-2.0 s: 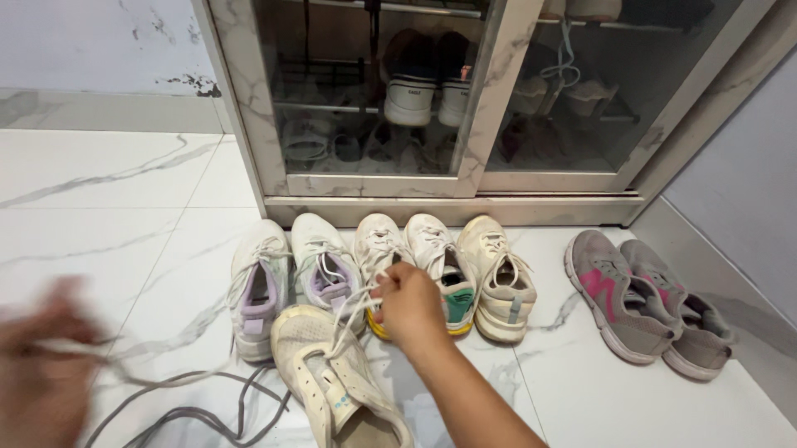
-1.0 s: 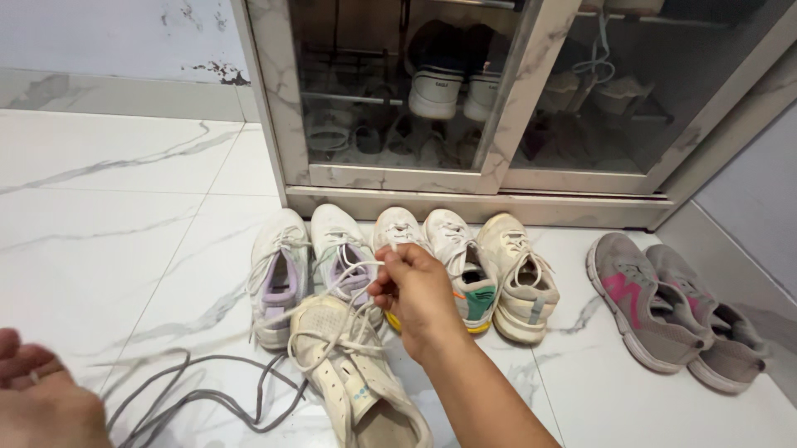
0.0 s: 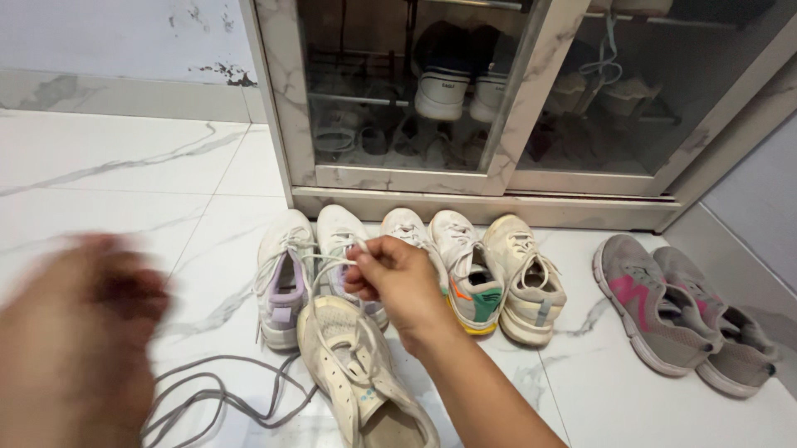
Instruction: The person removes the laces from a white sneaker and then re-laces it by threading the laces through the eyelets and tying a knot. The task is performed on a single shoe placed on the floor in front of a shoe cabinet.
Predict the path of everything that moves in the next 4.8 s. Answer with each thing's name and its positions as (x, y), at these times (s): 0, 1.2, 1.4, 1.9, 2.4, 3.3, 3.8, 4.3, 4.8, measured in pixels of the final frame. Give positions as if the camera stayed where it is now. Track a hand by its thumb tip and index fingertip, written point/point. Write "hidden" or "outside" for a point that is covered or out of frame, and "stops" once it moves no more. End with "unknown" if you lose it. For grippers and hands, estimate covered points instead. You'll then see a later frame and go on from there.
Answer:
cream white sneaker: (359, 380) (359, 380) (359, 380) (359, 380) (359, 380) (359, 380) (322, 372) (332, 373) (337, 374)
white shoelace: (326, 289) (322, 347) (336, 296) (276, 355) (280, 328) (290, 349) (283, 389) (216, 396) (219, 393)
left hand: (98, 264)/(158, 271) (296, 350)/(325, 338) (268, 351)/(293, 342) (241, 338)/(263, 331) (204, 342)/(230, 337) (302, 325)/(304, 326) (290, 366)/(291, 369) (307, 369)/(302, 364) (309, 366)/(308, 361)
right hand: (356, 255)/(345, 256) (332, 276)/(330, 287) (372, 241)/(344, 251) (328, 288)/(308, 277) (317, 334)/(311, 340) (300, 326)/(313, 326) (330, 367)/(335, 355) (340, 363)/(340, 340) (337, 361)/(339, 341)

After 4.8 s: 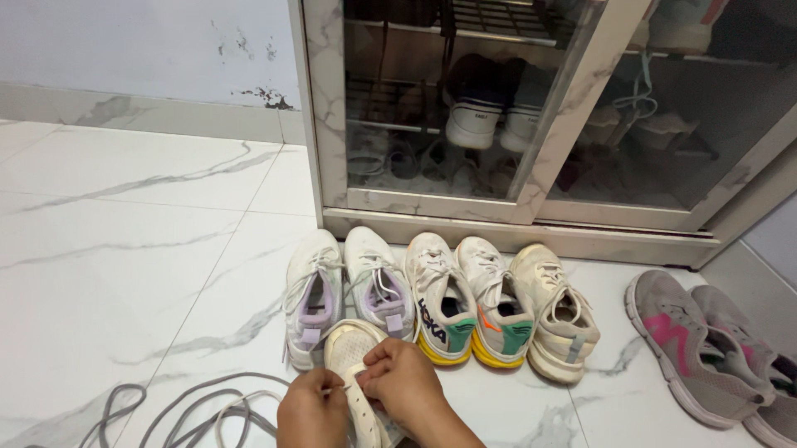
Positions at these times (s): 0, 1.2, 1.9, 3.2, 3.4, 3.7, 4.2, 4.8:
cream white sneaker: (367, 401) (371, 407) (372, 407) (386, 404) stops
white shoelace: (249, 411) (257, 408) (262, 408) (381, 352) (387, 329) (358, 339) (359, 353) (358, 354)
left hand: (336, 388)/(335, 383) (345, 386)/(335, 351) (348, 392)/(337, 370) (359, 295)/(373, 297) (351, 290)/(366, 292) (338, 289)/(341, 281) (340, 289)/(344, 284) (338, 294)/(323, 279)
right hand: (366, 386)/(367, 365) (365, 394)/(353, 338) (358, 391)/(346, 353) (386, 312)/(387, 316) (393, 266)/(384, 269) (365, 279)/(361, 272) (350, 303)/(353, 298) (349, 311)/(343, 294)

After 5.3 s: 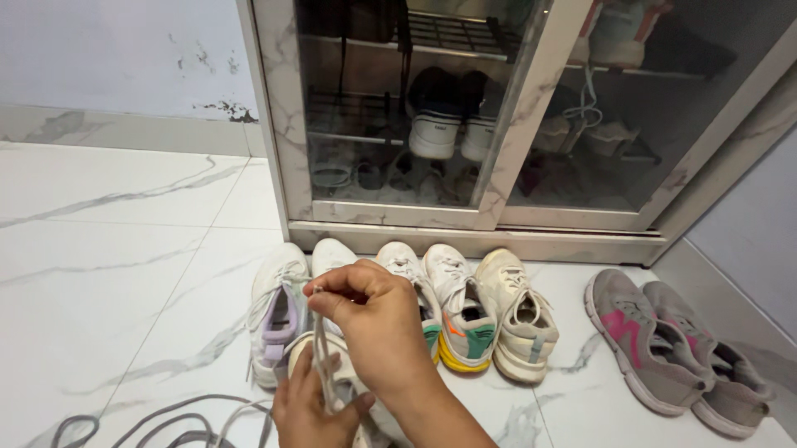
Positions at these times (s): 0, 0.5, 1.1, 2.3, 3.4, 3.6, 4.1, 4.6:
cream white sneaker: (342, 404) (346, 403) (344, 401) (352, 404) (353, 419) (353, 419) (360, 418) (360, 407)
white shoelace: (324, 355) (372, 254) (444, 212) (349, 328) (320, 369) (310, 364) (303, 351) (360, 325)
left hand: (371, 393)/(323, 343) (359, 401)/(334, 359) (348, 401)/(324, 353) (318, 337)/(316, 331) (379, 393)/(322, 333) (372, 387)/(319, 334) (356, 393)/(345, 362) (329, 349)/(322, 357)
right hand: (315, 302)/(312, 296) (418, 136)/(412, 125) outside (428, 230)/(425, 216) (346, 299)/(361, 355) (344, 286)/(365, 348) (340, 281)/(355, 334) (388, 293)/(401, 254)

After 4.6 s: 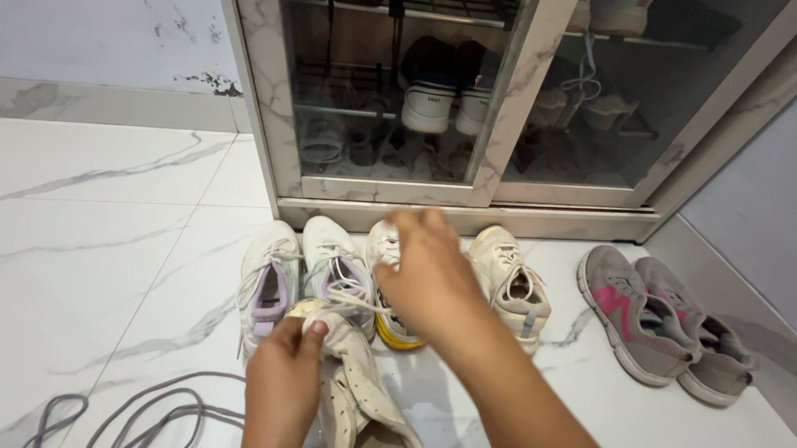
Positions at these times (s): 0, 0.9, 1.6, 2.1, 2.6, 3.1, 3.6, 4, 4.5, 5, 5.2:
cream white sneaker: (349, 383) (338, 388) (338, 388) (338, 388) (338, 388) (328, 382) (324, 381) (326, 383) (326, 386) (332, 391) (330, 392)
white shoelace: (349, 302) (317, 301) (302, 295) (336, 311) (331, 305) (278, 305) (281, 310) (282, 307) (288, 309) stops
left hand: (318, 327)/(311, 335) (237, 288)/(248, 298) (171, 274)/(214, 273) (343, 301)/(347, 303) (335, 325)/(313, 304) (324, 394)/(310, 391) (320, 387)/(294, 381) (332, 401)/(303, 391) (308, 404)/(304, 392) (310, 383)/(312, 392) (311, 388)/(308, 393)
right hand: (377, 269)/(390, 229) (382, 236)/(368, 263) (388, 280)/(394, 286) (341, 234)/(316, 239) (355, 216)/(340, 218) (312, 366)/(315, 363) (336, 375)/(336, 368) (335, 382)/(336, 378) (326, 385)/(327, 382) (322, 382)/(326, 381) (319, 379)/(324, 376)

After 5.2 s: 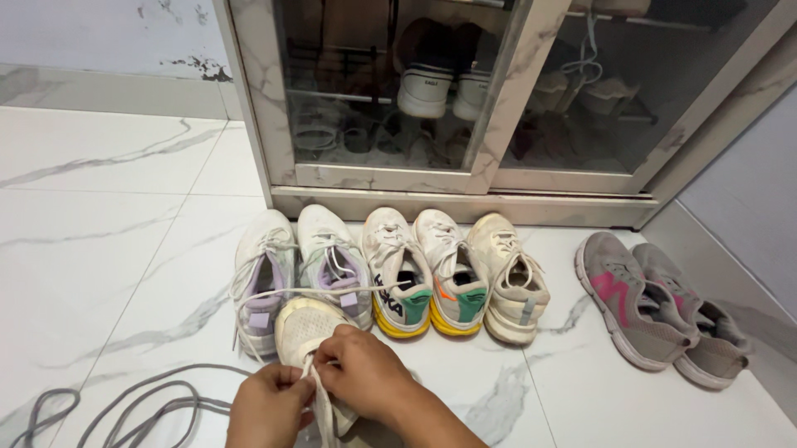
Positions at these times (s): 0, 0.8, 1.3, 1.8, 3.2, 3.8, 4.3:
cream white sneaker: (330, 383) (329, 383) (326, 418) (341, 383) (327, 381) stops
white shoelace: (289, 302) (304, 309) (251, 315) (302, 288) (271, 349) (240, 369) (211, 319)
left hand: (311, 379)/(307, 385) (289, 361)/(282, 362) (318, 374)/(317, 355) (286, 309)/(302, 321) (270, 340)/(265, 335) (306, 354)/(311, 361) (33, 246)/(104, 241)
right hand: (319, 370)/(324, 367) (308, 373)/(316, 368) (235, 229)/(239, 240) (346, 228)/(343, 240) (332, 379)/(328, 335) (333, 379)/(330, 339) (332, 381)/(327, 343)

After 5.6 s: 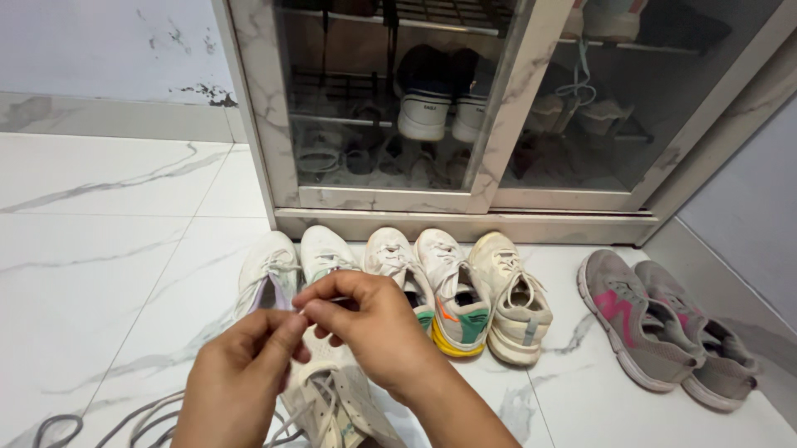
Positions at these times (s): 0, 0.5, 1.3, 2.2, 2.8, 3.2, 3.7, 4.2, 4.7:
cream white sneaker: (334, 401) (318, 386) (336, 392) (336, 396) (350, 414) stops
white shoelace: (301, 336) (286, 426) (229, 395) (218, 402) (214, 425) (220, 427) (226, 430) (253, 425) (266, 423)
left hand: (292, 317)/(301, 327) (175, 312)/(182, 298) (341, 388)/(335, 379) (340, 387)/(339, 383) (339, 384)/(338, 382) (336, 381)/(335, 379) (358, 388)/(347, 374) (355, 379)/(352, 367) (350, 376)/(349, 362)
right hand: (313, 309)/(306, 307) (321, 406)/(306, 403) (356, 383)/(357, 379) (357, 381)/(353, 377) (355, 381)/(353, 378) (353, 369)/(352, 375) (395, 316)/(386, 324) (396, 292)/(393, 298) (347, 364)/(367, 377)

